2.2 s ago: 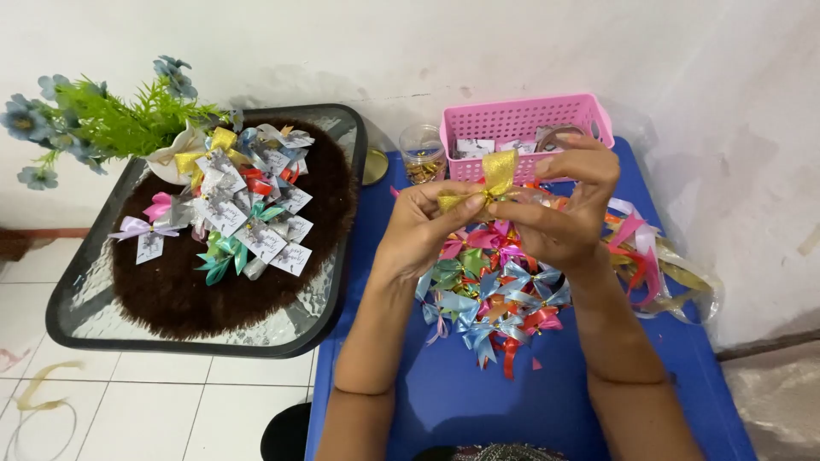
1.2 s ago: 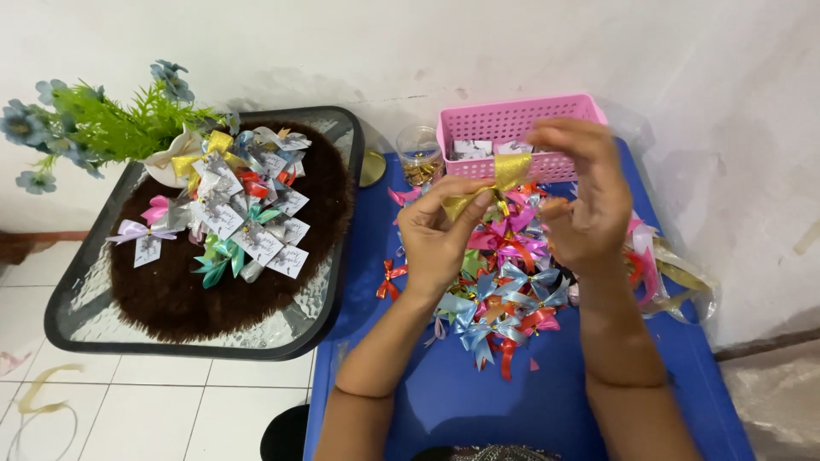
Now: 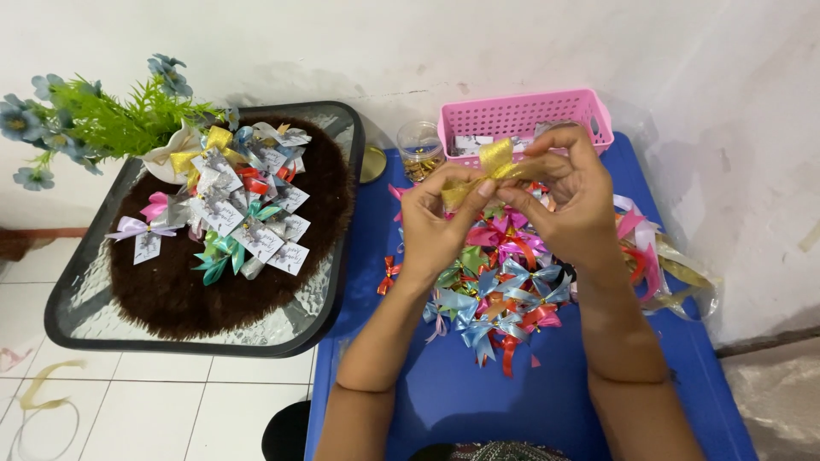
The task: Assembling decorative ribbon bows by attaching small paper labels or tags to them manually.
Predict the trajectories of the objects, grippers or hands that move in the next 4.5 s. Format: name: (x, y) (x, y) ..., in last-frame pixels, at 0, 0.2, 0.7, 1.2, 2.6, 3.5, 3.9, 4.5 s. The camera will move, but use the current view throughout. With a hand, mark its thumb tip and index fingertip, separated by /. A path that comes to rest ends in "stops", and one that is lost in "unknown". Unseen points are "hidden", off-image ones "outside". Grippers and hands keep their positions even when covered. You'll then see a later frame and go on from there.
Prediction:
gold ribbon bow: (491, 175) (486, 175) (500, 185) (501, 191) (483, 172) (495, 174) stops
left hand: (498, 183)/(493, 176) (493, 186)/(492, 179) (505, 195)/(500, 184) (508, 201)/(506, 193) (486, 171)/(485, 176) (504, 179)/(500, 173) (498, 179)/(495, 178) (497, 186)/(501, 175)
right hand: (497, 192)/(526, 148) (496, 190)/(535, 158) (508, 223)/(518, 136) (505, 182)/(520, 180) (481, 192)/(511, 137) (498, 196)/(530, 109) (493, 195)/(524, 114) (506, 194)/(551, 110)

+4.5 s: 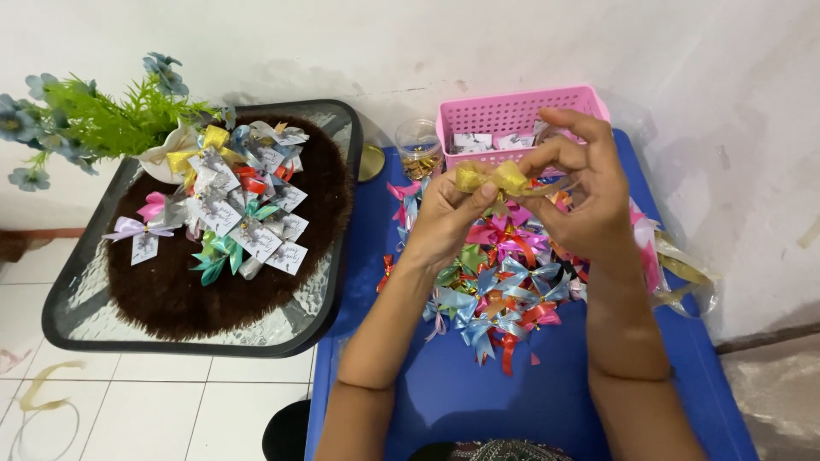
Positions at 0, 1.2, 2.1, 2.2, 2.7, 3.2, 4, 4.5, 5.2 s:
gold ribbon bow: (493, 179) (509, 177) (496, 174) (495, 171) (507, 182) (508, 204) (490, 183) (481, 172) (477, 163)
left hand: (498, 185)/(502, 174) (514, 192)/(511, 176) (499, 179)/(494, 172) (503, 183)/(492, 174) (516, 195)/(502, 185) (527, 225)/(531, 209) (503, 192)/(497, 180) (484, 181)/(484, 171) (485, 172)/(481, 161)
right hand: (507, 193)/(552, 109) (510, 178)/(516, 168) (492, 198)/(492, 184) (488, 198)/(492, 183) (509, 199)/(514, 148) (510, 195)/(513, 198) (513, 174)/(546, 129) (525, 112)/(533, 99) (476, 158)/(486, 146)

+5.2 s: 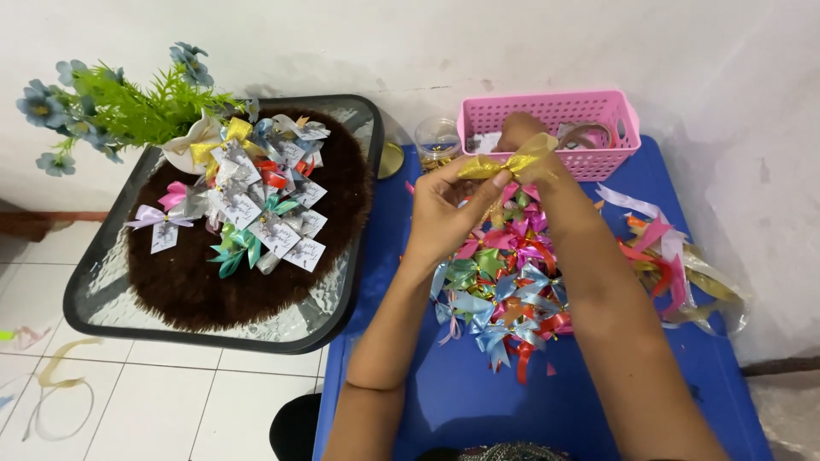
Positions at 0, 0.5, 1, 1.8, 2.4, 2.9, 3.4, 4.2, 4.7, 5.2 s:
gold ribbon bow: (506, 166) (502, 163) (498, 166) (487, 164) (510, 173) (520, 185) (525, 184) (533, 198) (524, 197) (520, 186)
small printed paper tag: hidden (535, 117) (589, 140) (530, 196) (528, 192) (532, 200) (547, 198) (552, 227) (549, 219) (546, 214)
left hand: (515, 176)/(510, 164) (502, 173)/(503, 163) (498, 175)/(502, 166) (486, 180)/(488, 168) (516, 183)/(513, 174) (522, 212)/(523, 186) (528, 212)/(532, 190) (534, 208)/(545, 213) (541, 221)/(550, 211) (541, 226)/(547, 195)
right hand: (496, 158)/(507, 147) (546, 108)/(545, 110) (591, 146)/(604, 105) (519, 194)/(517, 188) (526, 189)/(543, 175) (536, 192)/(560, 153) (548, 186)/(573, 136) (544, 185)/(553, 205) (554, 178)/(555, 194) (549, 177)/(553, 188)

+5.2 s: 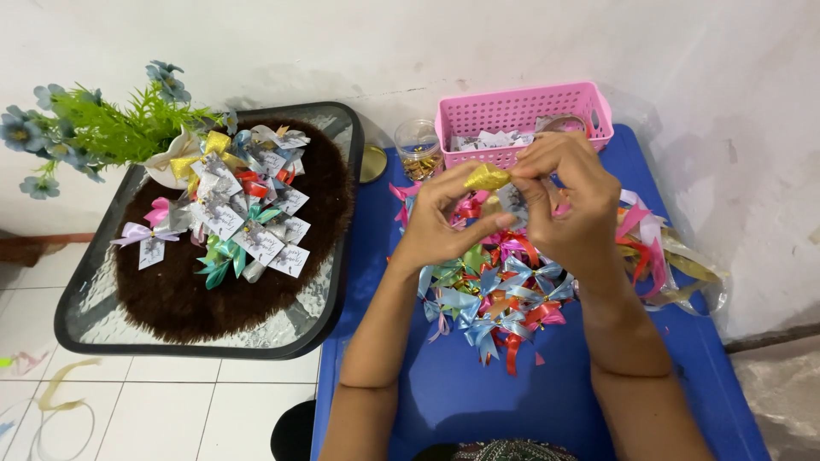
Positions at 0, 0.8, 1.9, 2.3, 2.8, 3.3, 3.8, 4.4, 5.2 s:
small printed paper tag: (514, 205) (501, 209) (502, 201) (506, 199) (492, 195) (492, 195) (506, 192) (479, 192) (500, 192)
left hand: (511, 217)/(514, 186) (484, 181)/(482, 207) (505, 183)/(496, 179) (509, 186)/(498, 175) (491, 174)/(478, 170) (494, 181)/(481, 177) (500, 185)/(496, 175) (469, 165)/(462, 161) (500, 174)/(479, 143)
right hand: (513, 169)/(519, 179) (495, 175)/(496, 183) (507, 163)/(507, 172) (510, 168)/(508, 168) (489, 168)/(499, 173) (490, 170)/(501, 171) (550, 159)/(529, 170) (504, 181)/(526, 114) (511, 150)/(525, 138)

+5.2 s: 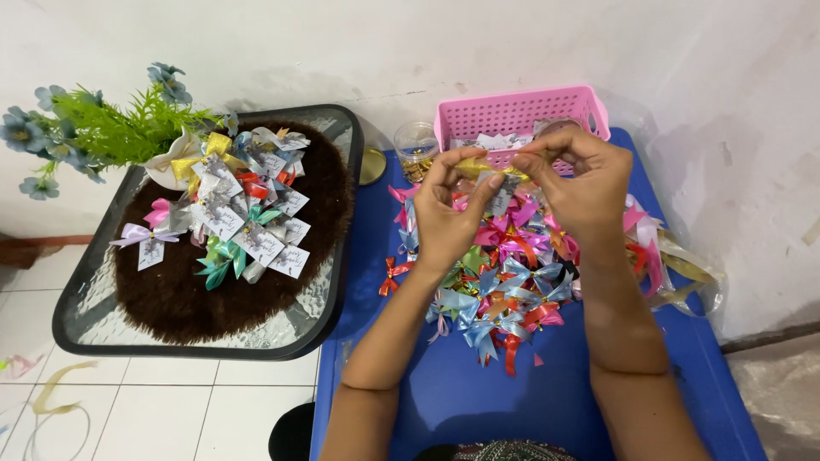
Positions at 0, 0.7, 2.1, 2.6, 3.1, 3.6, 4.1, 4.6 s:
gold ribbon bow: (495, 170) (465, 138) (237, 210) stops
small printed paper tag: (501, 195) (464, 169) (249, 233) stops
lavender satin ribbon: (647, 227) (647, 227) (647, 227) (647, 227) (647, 227) (647, 227) (659, 182) (677, 146)
left hand: (500, 177)/(480, 146) (447, 148)/(425, 129) (412, 149)/(418, 145) (407, 151)/(409, 143) (405, 149)/(406, 143) (406, 148)/(409, 141) (412, 147)/(413, 140) (569, 242)/(563, 183)
right hand: (511, 153)/(525, 142) (488, 182)/(499, 111) (290, 220)/(281, 175) (527, 139)/(524, 123) (623, 129)/(625, 130) (641, 201)/(663, 187) (666, 174)/(667, 180) (710, 126)/(730, 118)

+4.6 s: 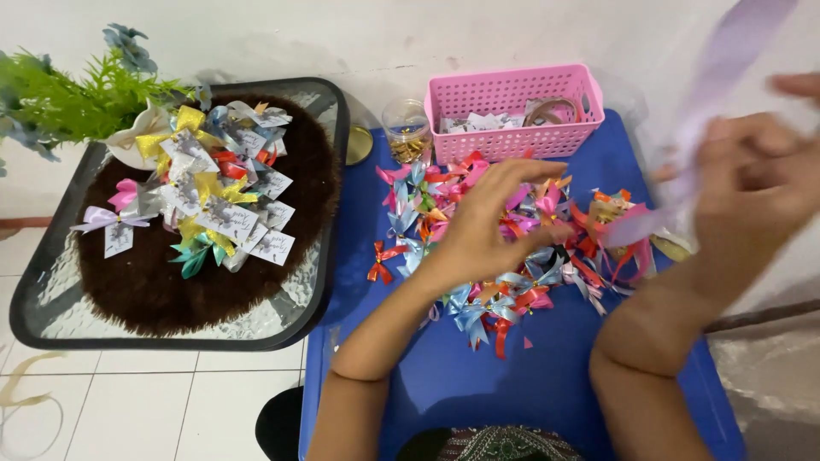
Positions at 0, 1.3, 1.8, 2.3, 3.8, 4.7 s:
lavender satin ribbon: (694, 134) (517, 151) (483, 165) (500, 165) (491, 136) (515, 166)
left hand: (570, 233)/(564, 170) (499, 187)/(493, 168) (491, 167)/(476, 159) (494, 169)/(491, 139) (498, 170)/(480, 153) (507, 178)/(486, 141)
right hand: (718, 113)/(740, 104) (528, 155)/(550, 129) (486, 198)/(495, 167) (507, 179)/(527, 138) (508, 174)/(534, 121) (515, 177)/(520, 136)

